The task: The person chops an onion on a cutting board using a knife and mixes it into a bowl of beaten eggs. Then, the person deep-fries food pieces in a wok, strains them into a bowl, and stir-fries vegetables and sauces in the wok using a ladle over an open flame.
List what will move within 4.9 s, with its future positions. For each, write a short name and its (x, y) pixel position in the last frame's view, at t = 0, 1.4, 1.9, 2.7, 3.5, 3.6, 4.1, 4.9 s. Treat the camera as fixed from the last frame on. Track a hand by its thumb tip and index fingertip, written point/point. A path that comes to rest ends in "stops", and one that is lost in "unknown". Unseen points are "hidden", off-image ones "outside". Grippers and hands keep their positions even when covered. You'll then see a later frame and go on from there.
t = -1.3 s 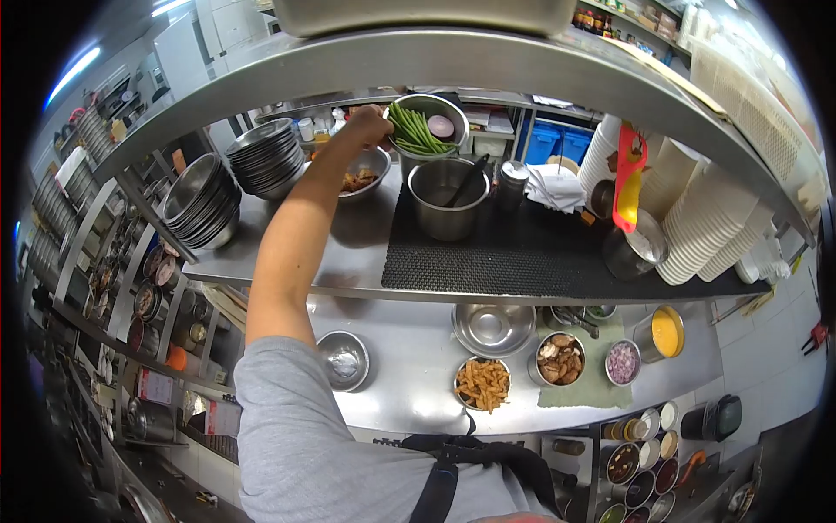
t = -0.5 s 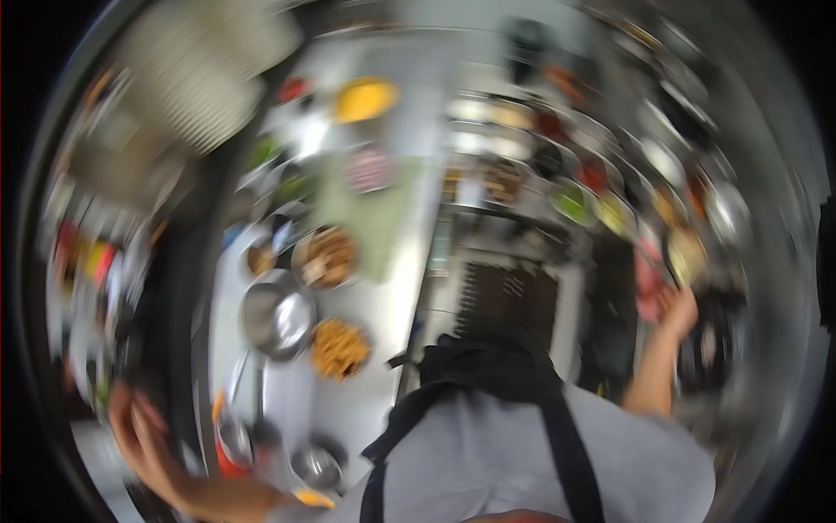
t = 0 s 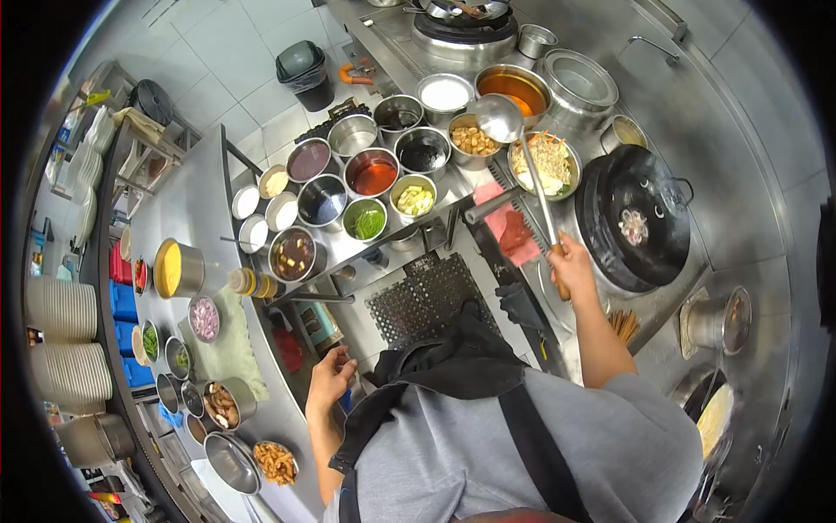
long steel ladle with wooden handle: (534, 177) (654, 253) (650, 262) (658, 270) (675, 291) (665, 296) (681, 320) (687, 300)
large steel mixing bowl: (545, 166) (545, 166) (545, 166) (544, 168) (627, 159) (637, 175) (686, 171) (651, 164)
pile of chopped mixed vegetables: (543, 163) (543, 163) (543, 163) (539, 167) (615, 150) (627, 165) (637, 225) (637, 225)
left hand: (352, 363)/(346, 350) (445, 264)/(442, 249) (472, 243)/(464, 234) (522, 171)/(521, 168) (619, 149)/(615, 145) (637, 161)/(633, 153) (676, 188)/(680, 184) (649, 181)/(649, 174)
right hand: (550, 256)/(554, 234) (637, 318)/(642, 304) (642, 327)/(650, 310) (641, 339)/(654, 320) (654, 352)/(666, 334) (650, 365)/(662, 345) (657, 395)/(674, 374) (666, 368)/(681, 347)

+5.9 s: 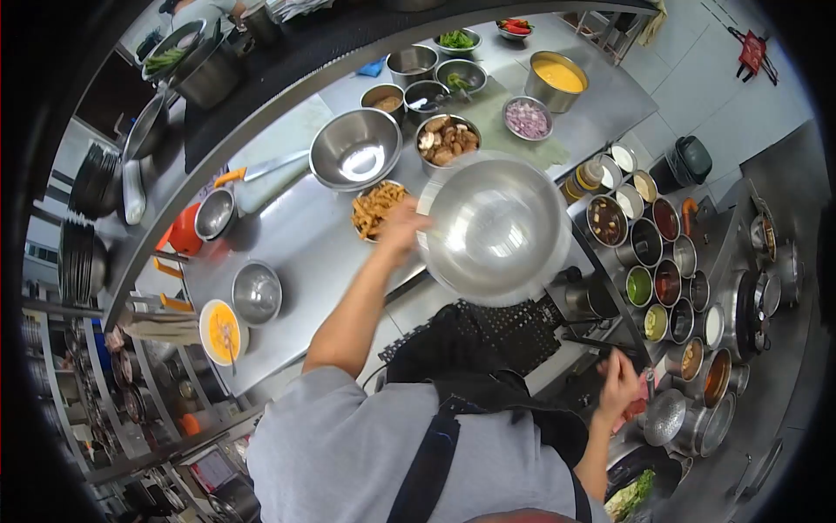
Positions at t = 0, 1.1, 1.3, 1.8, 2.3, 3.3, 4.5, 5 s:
large steel mixing bowl: (494, 229) (353, 140) stops
small steel bowl of chopped red onion: (528, 120) (528, 120) (529, 119) (517, 89) (512, 50) stops
steel pot of beaten eggs: (556, 80) (556, 80) (556, 80) (557, 77) (559, 65) stops
green cloth: (509, 131) (509, 131) (509, 131) (509, 131) (509, 131) (496, 135) (544, 137) (541, 131)
left hand: (437, 231)/(435, 217) (517, 150)/(512, 152) (518, 128)/(515, 133) (508, 98)/(502, 97) (510, 67)/(503, 69) (484, 153)/(469, 141) (427, 97)/(427, 97) (508, 112)/(505, 107)
right hand: (617, 373)/(619, 367) (622, 119)/(621, 120) (605, 94)/(605, 100) (590, 79)/(589, 86) (589, 65)/(587, 71) (542, 122)/(546, 122) (597, 117)/(596, 114) (559, 106)/(555, 96)

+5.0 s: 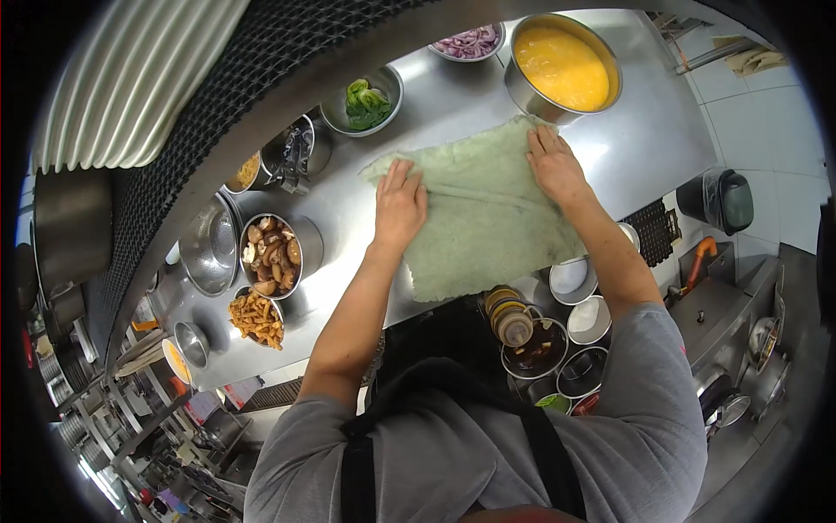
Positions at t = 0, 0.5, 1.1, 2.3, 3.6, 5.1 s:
steel pot of beaten eggs: (563, 68) (563, 68) (563, 68) (563, 68) (577, 70) (542, 162)
green cloth: (477, 209) (473, 205) (456, 159) (477, 215) (465, 220) (465, 220)
left hand: (413, 185)/(414, 170) (407, 223)/(400, 223) (318, 245)/(307, 228) (389, 226)/(386, 211) (468, 262)/(468, 230) (453, 50)/(447, 43)
right hand: (532, 156)/(532, 132) (557, 185)/(566, 182) (623, 138)/(623, 111) (552, 150)/(553, 133) (628, 106)/(621, 112) (606, 350)/(591, 343)

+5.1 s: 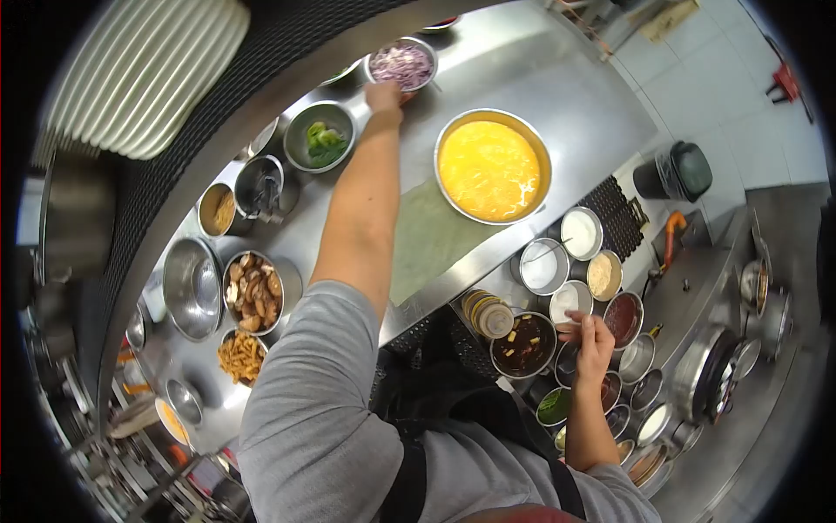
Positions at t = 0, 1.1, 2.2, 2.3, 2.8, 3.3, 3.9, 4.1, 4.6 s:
small steel bowl of chopped red onion: (401, 65) (398, 223) stops
handful of chopped red onion: hidden hidden (367, 164) (427, 229) outside outside (246, 481) (166, 427) (177, 414)
left hand: (394, 85)/(389, 80) (400, 242)/(409, 212) (392, 180)/(405, 168) (460, 262)/(474, 235) outside outside (230, 511)/(230, 503) (160, 442)/(158, 436) (164, 427)/(162, 421)
right hand: (589, 315)/(574, 315) (473, 486)/(463, 486) (465, 521)/(463, 520) outside outside outside (425, 510)/(425, 509) (393, 487)/(398, 485) (313, 473)/(323, 475)

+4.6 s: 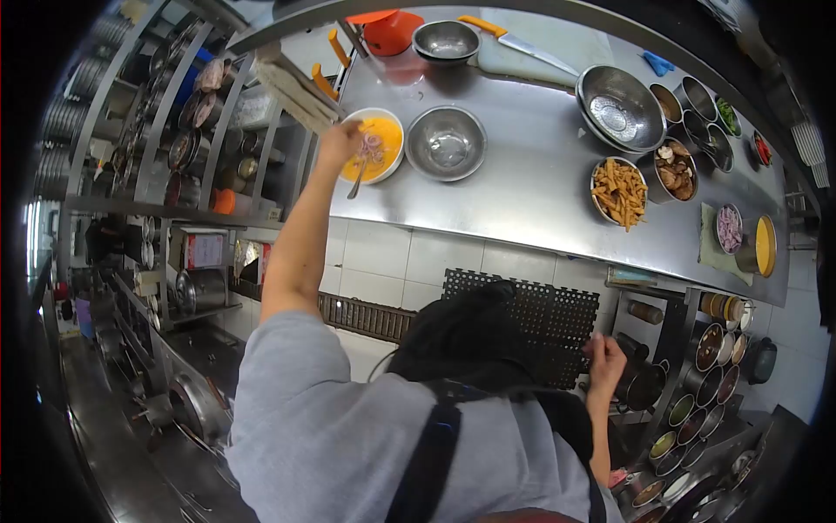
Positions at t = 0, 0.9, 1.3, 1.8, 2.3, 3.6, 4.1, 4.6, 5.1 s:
metal fork: (358, 177) (362, 148) (355, 158) (366, 142) (371, 143) (361, 153) hidden hidden hidden
left hand: (351, 137)/(356, 130) (330, 155)/(333, 152) (329, 152)/(331, 150) (329, 152)/(332, 147) (328, 153)/(331, 148) (308, 134)/(312, 129) (439, 154)/(453, 122) (574, 459)/(587, 457) (591, 491)/(601, 487)
right hand: (597, 333)/(591, 342) (370, 154)/(376, 151) (366, 156)/(374, 161) (372, 153)/(378, 153) (372, 155)/(379, 157) (372, 161)/(377, 160) (539, 412)/(542, 415) outside outside

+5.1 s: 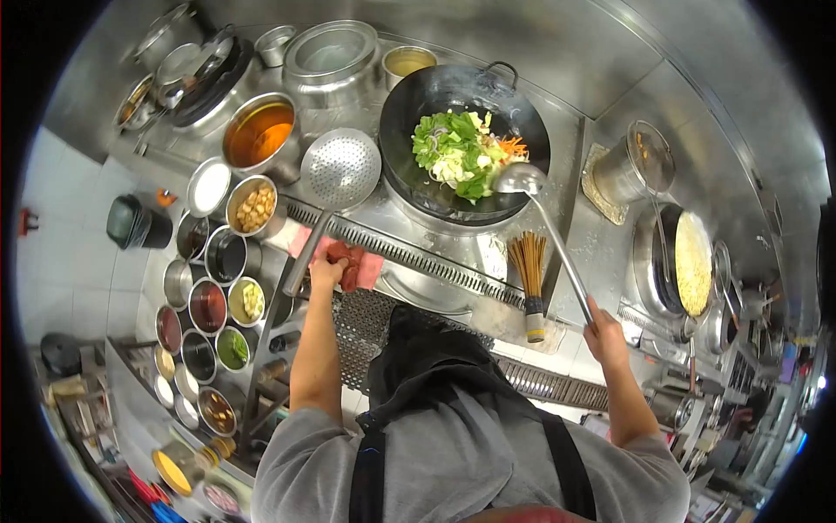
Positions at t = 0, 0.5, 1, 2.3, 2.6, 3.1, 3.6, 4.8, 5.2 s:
long steel ladle with wooden handle: (553, 233) (518, 160) (553, 202) (223, 337) (226, 336) (311, 270) (541, 222) (503, 266) (511, 266)
dark red rag: (345, 263) (341, 252) (340, 282) (310, 431) (323, 438) (308, 368) (420, 200) (414, 220) (416, 223)
left hand: (347, 260)/(331, 249) (346, 240)/(347, 227) (351, 272)/(347, 259) (310, 429)/(308, 427) (319, 435)/(318, 436) (307, 365)/(310, 346) (426, 186)/(430, 197) (426, 221)/(425, 229) (426, 218)/(428, 226)
right hand: (590, 322)/(589, 291) (518, 222)/(527, 199) (571, 297)/(576, 265) (281, 369)/(264, 342) (277, 370)/(269, 347) (401, 362)/(382, 335) (546, 323)/(558, 289) (528, 349)/(531, 315) (548, 365)/(550, 330)

